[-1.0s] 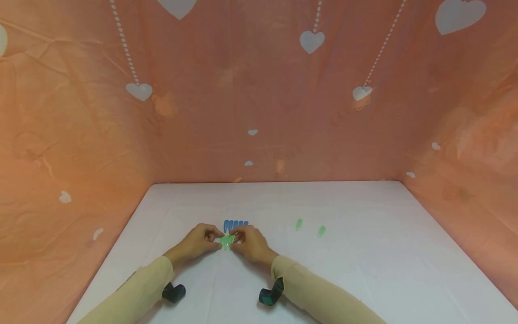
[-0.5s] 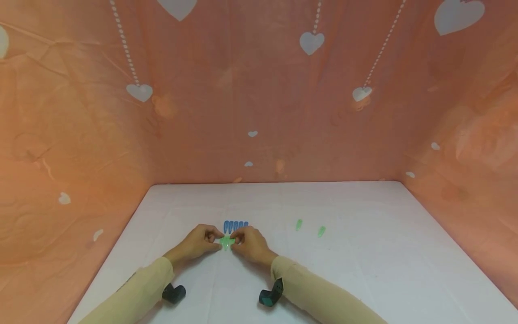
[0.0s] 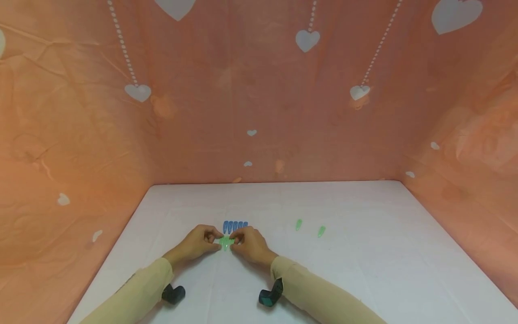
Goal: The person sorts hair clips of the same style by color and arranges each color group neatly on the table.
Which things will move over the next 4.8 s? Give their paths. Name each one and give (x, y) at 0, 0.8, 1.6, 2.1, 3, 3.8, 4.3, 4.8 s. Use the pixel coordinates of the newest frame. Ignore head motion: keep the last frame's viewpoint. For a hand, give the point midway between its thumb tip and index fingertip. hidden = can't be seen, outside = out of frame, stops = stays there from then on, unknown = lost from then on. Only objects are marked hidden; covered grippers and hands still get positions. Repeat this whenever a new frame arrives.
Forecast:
right hand: (228, 244) (227, 243) (242, 233) (257, 229) (283, 220) (297, 220) (295, 224) (293, 224)

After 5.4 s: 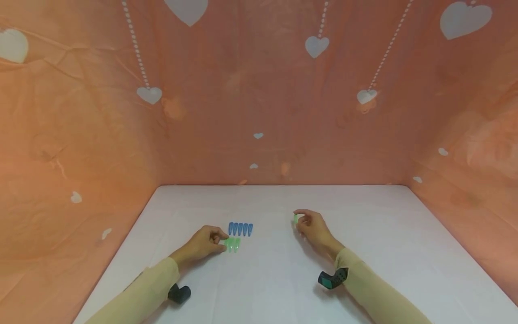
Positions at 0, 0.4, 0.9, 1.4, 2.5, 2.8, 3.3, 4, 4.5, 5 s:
green hair clip: (295, 219) (290, 220) (281, 224) (271, 229) (249, 240) (246, 241) (242, 243) stops
right hand: (294, 220) (287, 222) (281, 221) (267, 229) (247, 240) (243, 241) stops

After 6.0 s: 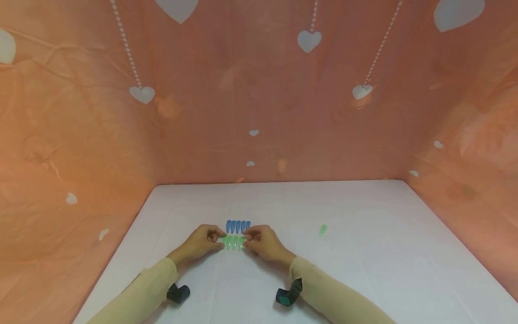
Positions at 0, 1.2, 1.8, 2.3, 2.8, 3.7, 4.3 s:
green hair clip: (323, 229) (323, 229) (323, 229) (323, 229) (322, 231) (320, 228) (303, 223)
right hand: (240, 241) (292, 228) (307, 225) (319, 226) (320, 231) (316, 231) (301, 224)

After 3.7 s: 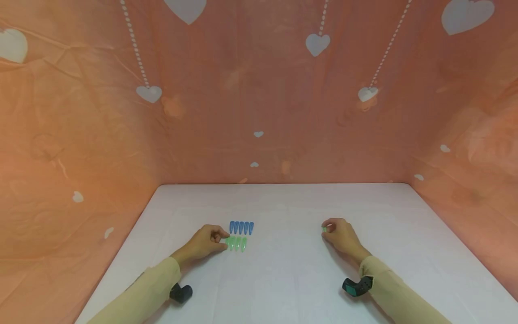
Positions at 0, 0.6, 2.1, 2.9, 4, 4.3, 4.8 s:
green hair clip: (325, 229) (308, 224) (279, 228) (269, 233) (253, 242) stops
right hand: (320, 232) (305, 225) (275, 231) (264, 235) (248, 243) stops

